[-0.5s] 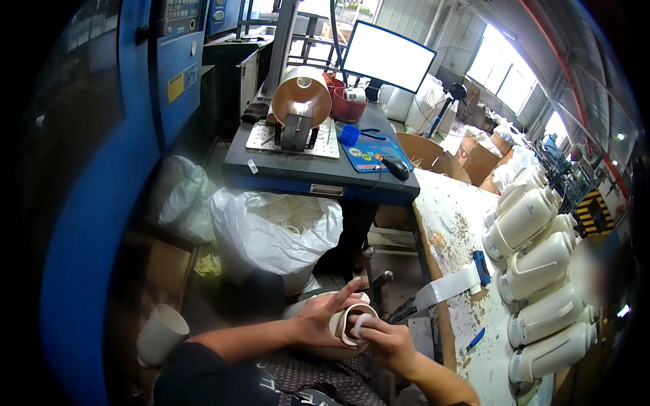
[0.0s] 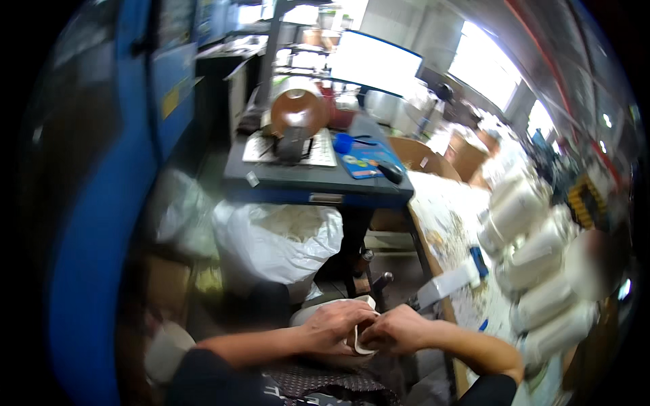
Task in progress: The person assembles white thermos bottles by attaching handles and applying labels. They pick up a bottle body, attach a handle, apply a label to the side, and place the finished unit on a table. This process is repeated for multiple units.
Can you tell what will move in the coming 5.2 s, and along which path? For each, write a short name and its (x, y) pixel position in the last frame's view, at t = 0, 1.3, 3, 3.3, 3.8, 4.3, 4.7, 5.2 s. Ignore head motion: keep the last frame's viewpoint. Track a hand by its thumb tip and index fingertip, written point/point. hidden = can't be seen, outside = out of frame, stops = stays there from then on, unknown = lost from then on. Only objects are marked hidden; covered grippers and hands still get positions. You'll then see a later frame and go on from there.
white thermos body with handle: (333, 331) (368, 301) (337, 327) (336, 324) (340, 324) (386, 278) (357, 78) (278, 104)
white thermos body with handle: (299, 108) (299, 108) (299, 108) (299, 108) (299, 108) (299, 108) (263, 93) (174, 153)
left hand: (363, 345)/(374, 311) (279, 248)/(286, 253) (275, 290)/(280, 284) (267, 278)/(282, 285) (272, 278)/(283, 283) (282, 195)/(279, 193) (241, 106)/(242, 106) (159, 209)/(160, 201)
right hand: (369, 345)/(363, 342) (397, 314)/(392, 310) (367, 332)/(359, 334) (364, 331)/(358, 330) (367, 334)/(363, 331) (419, 301)/(417, 291) (377, 97)/(380, 95) (306, 104)/(311, 90)

